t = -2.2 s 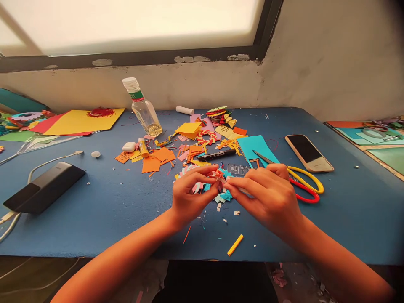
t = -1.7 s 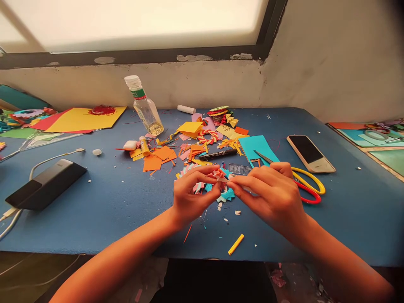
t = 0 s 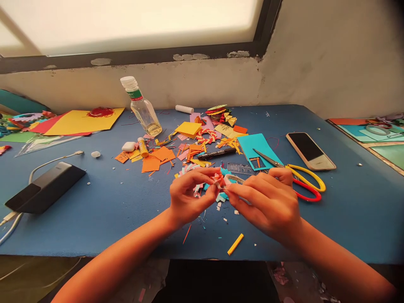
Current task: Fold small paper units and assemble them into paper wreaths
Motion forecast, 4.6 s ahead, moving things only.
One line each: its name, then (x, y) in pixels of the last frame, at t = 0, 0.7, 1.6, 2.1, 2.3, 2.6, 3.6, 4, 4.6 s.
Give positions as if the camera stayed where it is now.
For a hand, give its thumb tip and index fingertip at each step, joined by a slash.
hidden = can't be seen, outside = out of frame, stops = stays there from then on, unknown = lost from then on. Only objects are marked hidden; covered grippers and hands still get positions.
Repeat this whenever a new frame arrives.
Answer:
thin roll of tape: (239, 181) (244, 188) (246, 173) (256, 175) (256, 174) (252, 177) (240, 161) (237, 168) (238, 171)
left hand: (218, 186)/(217, 187) (220, 188)/(222, 189) (215, 188)/(216, 189) (215, 184)/(220, 181) (220, 184)/(219, 180) (219, 185)/(217, 182) (218, 178)/(215, 174) (220, 181)/(216, 177) (219, 180)/(212, 174)
right hand: (230, 189)/(230, 189) (229, 182)/(229, 182) (233, 184)/(232, 182) (239, 189)/(230, 189) (236, 189)/(230, 189) (228, 190)/(230, 182) (231, 173)/(224, 170) (227, 175)/(224, 177) (226, 178)/(225, 179)

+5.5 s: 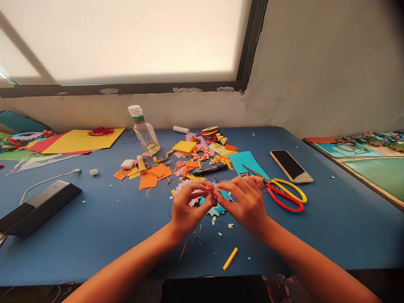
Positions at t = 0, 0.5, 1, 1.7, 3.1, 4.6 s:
left hand: (212, 195)/(209, 191) (208, 192)/(205, 189) (213, 197)/(209, 194) (204, 186)/(206, 181) (210, 195)/(207, 183) (214, 197)/(211, 188)
right hand: (217, 190)/(218, 189) (219, 191)/(216, 187) (218, 194)/(219, 187) (222, 201)/(218, 199) (220, 194)/(220, 191) (220, 194)/(220, 190)

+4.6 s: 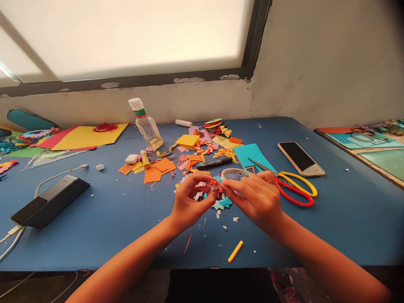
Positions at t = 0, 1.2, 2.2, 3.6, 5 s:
small pink folded paper piece: (215, 186) (212, 182) (219, 190) (226, 202) (225, 191)
thin roll of tape: (237, 178) (233, 191) (235, 224) stops
scissors with red and yellow handles: (283, 179) (283, 179) (280, 179) (275, 214) (258, 191)
left hand: (218, 191)/(215, 182) (213, 189)/(215, 173) (213, 195)/(220, 185) (223, 209)/(231, 207) (224, 195)/(223, 185)
right hand: (225, 188)/(225, 184) (224, 193)/(221, 183) (284, 185)/(286, 179) (276, 230)/(279, 205) (264, 200)/(260, 189)

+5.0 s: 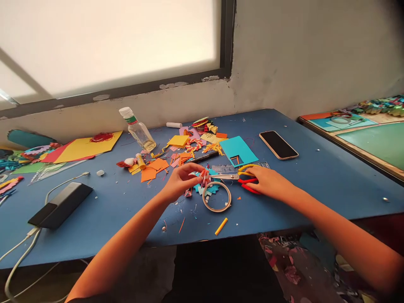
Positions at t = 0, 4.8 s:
small pink folded paper piece: (205, 177) (210, 170)
right hand: (245, 183)/(243, 174) (213, 170)/(213, 169)

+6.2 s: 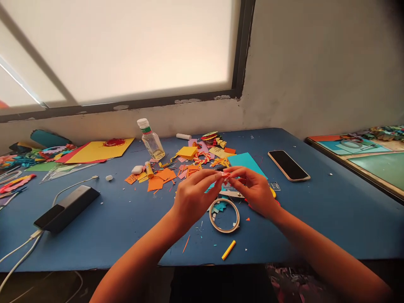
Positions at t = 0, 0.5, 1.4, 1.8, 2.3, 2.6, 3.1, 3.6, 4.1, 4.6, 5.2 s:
small pink folded paper piece: (225, 178) (223, 182) (225, 185) (225, 185) (227, 188) (227, 189) (228, 189) (229, 188) (225, 185) stops
left hand: (221, 182)/(225, 177) (221, 187)/(223, 183) (223, 188)/(225, 183) (222, 188)/(226, 185) (221, 192)/(225, 188) (219, 191)/(224, 187) (219, 192)/(224, 188) (223, 188)/(221, 185) (226, 191)/(224, 194) (227, 193)/(227, 194) (227, 195)/(228, 197)
right hand: (230, 180)/(229, 180) (230, 188)/(228, 186) (230, 185)/(231, 186) (229, 186)/(230, 187) (229, 183)/(229, 185) (227, 183)/(225, 184) (228, 183)/(224, 183) (230, 181)/(228, 181) (231, 191)/(228, 188) stops

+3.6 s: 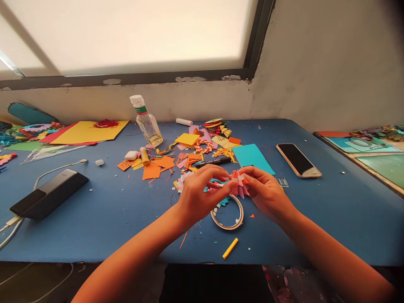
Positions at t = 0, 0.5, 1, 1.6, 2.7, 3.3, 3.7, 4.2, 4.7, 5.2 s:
left hand: (232, 184)/(230, 180) (235, 187)/(232, 189) (236, 189)/(237, 190) (236, 191)/(238, 195) (239, 196)/(239, 198) (239, 197)/(240, 197) (237, 196)/(239, 196) (238, 195)/(240, 196) (234, 190)/(237, 189) (234, 189)/(236, 189)
right hand: (241, 175)/(237, 175) (240, 186)/(238, 183) (240, 188)/(236, 185) (239, 188)/(238, 185) (243, 191)/(243, 192) (242, 193)/(244, 193) (242, 188)/(242, 188) (242, 189)/(244, 190) (240, 180)/(243, 181) (237, 181)/(240, 179)

